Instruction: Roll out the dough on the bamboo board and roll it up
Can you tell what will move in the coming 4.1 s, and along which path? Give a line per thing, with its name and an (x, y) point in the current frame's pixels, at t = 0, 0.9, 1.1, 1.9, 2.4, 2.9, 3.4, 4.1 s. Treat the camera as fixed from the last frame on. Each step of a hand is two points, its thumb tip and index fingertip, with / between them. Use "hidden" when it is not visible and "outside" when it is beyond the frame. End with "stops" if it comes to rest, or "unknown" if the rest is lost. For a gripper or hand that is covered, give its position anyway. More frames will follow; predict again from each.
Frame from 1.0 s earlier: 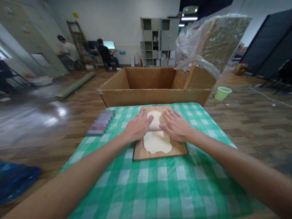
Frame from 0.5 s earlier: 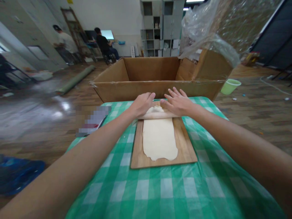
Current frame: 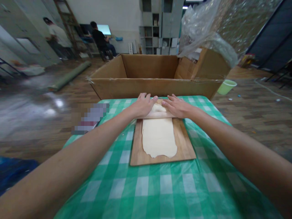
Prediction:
wooden rolling pin: (157, 115) (162, 130) (163, 136) (160, 127) (156, 112) (157, 111) (160, 119) (159, 115)
left hand: (153, 104)/(156, 99) (163, 135)/(155, 117) (164, 147)/(156, 124) (158, 123)/(153, 109) (153, 91)/(152, 94) (154, 94)/(152, 99) (160, 111)/(152, 99) (158, 106)/(154, 99)
right hand: (163, 106)/(161, 104) (169, 142)/(169, 119) (172, 153)/(170, 125) (168, 130)/(168, 112) (162, 98)/(162, 93) (162, 98)/(161, 99) (165, 116)/(166, 106) (161, 108)/(165, 99)

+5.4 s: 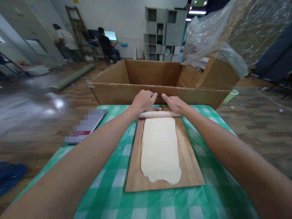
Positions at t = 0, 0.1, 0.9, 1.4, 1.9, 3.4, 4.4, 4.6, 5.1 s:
wooden rolling pin: (159, 114) (158, 115) (161, 122) (164, 133) (162, 144) (160, 112) (159, 112) (157, 114) (158, 123)
left hand: (157, 93)/(154, 102) (158, 95)/(154, 103) (163, 115)/(159, 107) (167, 135)/(157, 117) (167, 167)/(158, 136) (152, 102)/(150, 104) (151, 106)/(151, 108) (153, 110)/(152, 111) (157, 124)/(151, 115)
right hand: (162, 95)/(163, 104) (162, 98)/(161, 104) (166, 118)/(162, 113) (168, 143)/(172, 122) (173, 184)/(175, 143) (164, 105)/(163, 102) (163, 107)/(162, 105) (163, 113)/(161, 109) (165, 123)/(168, 112)

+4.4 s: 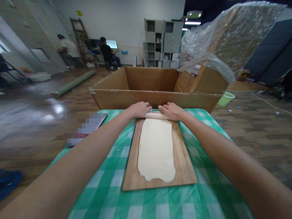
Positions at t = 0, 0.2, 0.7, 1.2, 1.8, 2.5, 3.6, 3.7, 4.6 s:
wooden rolling pin: (156, 116) (155, 118) (155, 126) (157, 136) (158, 128) (184, 108) (203, 105) (224, 107) (160, 145)
sheet of pale dough: (156, 148) (156, 148) (156, 148) (156, 148) (156, 148) (158, 146) (162, 156) (170, 157) (155, 143)
left hand: (149, 110)/(150, 112) (151, 114)/(150, 115) (154, 127)/(149, 119) (157, 156)/(149, 134) (143, 117)/(140, 124) (149, 121)/(148, 121) (158, 151)/(161, 148) (157, 159)/(167, 154) (148, 129)/(154, 130)
right hand: (161, 111)/(159, 109) (161, 116)/(159, 113) (161, 125)/(164, 115) (166, 157)/(169, 130) (179, 134)/(177, 131) (191, 126)/(191, 124) (189, 140)/(194, 133) (203, 145)/(204, 136) (170, 158)/(175, 163)

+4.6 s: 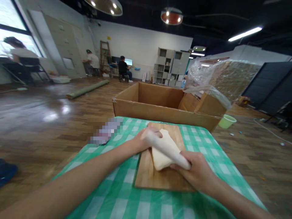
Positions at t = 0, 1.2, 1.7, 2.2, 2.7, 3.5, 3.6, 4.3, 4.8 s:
wooden rolling pin: (168, 151) (167, 150) (170, 156) (172, 150) (172, 157) (174, 158) (172, 153) (171, 159) (169, 158)
sheet of pale dough: (164, 149) (177, 150) stops
left hand: (157, 138)/(162, 139) (158, 123)/(157, 122) (165, 148)/(161, 151) (165, 149)/(160, 150) (166, 157)/(161, 156) (165, 159)/(160, 158) (165, 155)/(159, 154) (163, 160)/(159, 157) (157, 157)/(153, 156)
right hand: (176, 163)/(180, 168) (179, 169)/(178, 170) (180, 150)/(185, 158) (179, 140)/(188, 148) (185, 151)/(189, 159) unknown

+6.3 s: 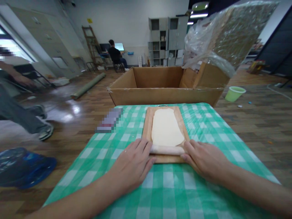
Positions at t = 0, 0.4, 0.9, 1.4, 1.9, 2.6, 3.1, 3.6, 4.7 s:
wooden rolling pin: (166, 150) (164, 131) (163, 138) (161, 144) (162, 152) (168, 145) (167, 136) (168, 131) (168, 130)
left hand: (155, 162)/(154, 148) (153, 129)/(148, 132) (151, 136)/(149, 139) (149, 148)/(151, 140) (148, 155)/(146, 152) (157, 149)/(150, 145) (159, 129)/(155, 128) (161, 125)/(158, 116) (163, 124)/(159, 116)
right hand: (182, 158)/(185, 152) (175, 121)/(182, 128) (175, 139)/(181, 141) (177, 152)/(181, 153) (177, 156)/(183, 155) (181, 141)/(192, 142) (178, 128)/(179, 129) (177, 125)/(174, 122) (174, 125)/(173, 122)

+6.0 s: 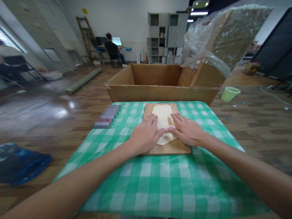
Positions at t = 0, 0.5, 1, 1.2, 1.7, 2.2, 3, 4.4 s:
wooden rolling pin: (164, 130) (166, 121) (164, 117) (164, 118) (164, 121) (164, 129) (167, 124) (160, 116)
left hand: (164, 131)/(158, 118) (165, 112)/(159, 106) (162, 105)/(156, 105) (164, 105)/(158, 105) (163, 113)/(156, 109) (163, 127)/(157, 114) (163, 121)/(157, 110) (157, 112)/(155, 110)
right hand: (169, 130)/(170, 117) (171, 114)/(169, 111) (167, 108)/(165, 109) (168, 111)/(166, 106) (169, 119)/(168, 112) (166, 149)/(171, 125) (171, 143)/(175, 122) (165, 114)/(165, 108)

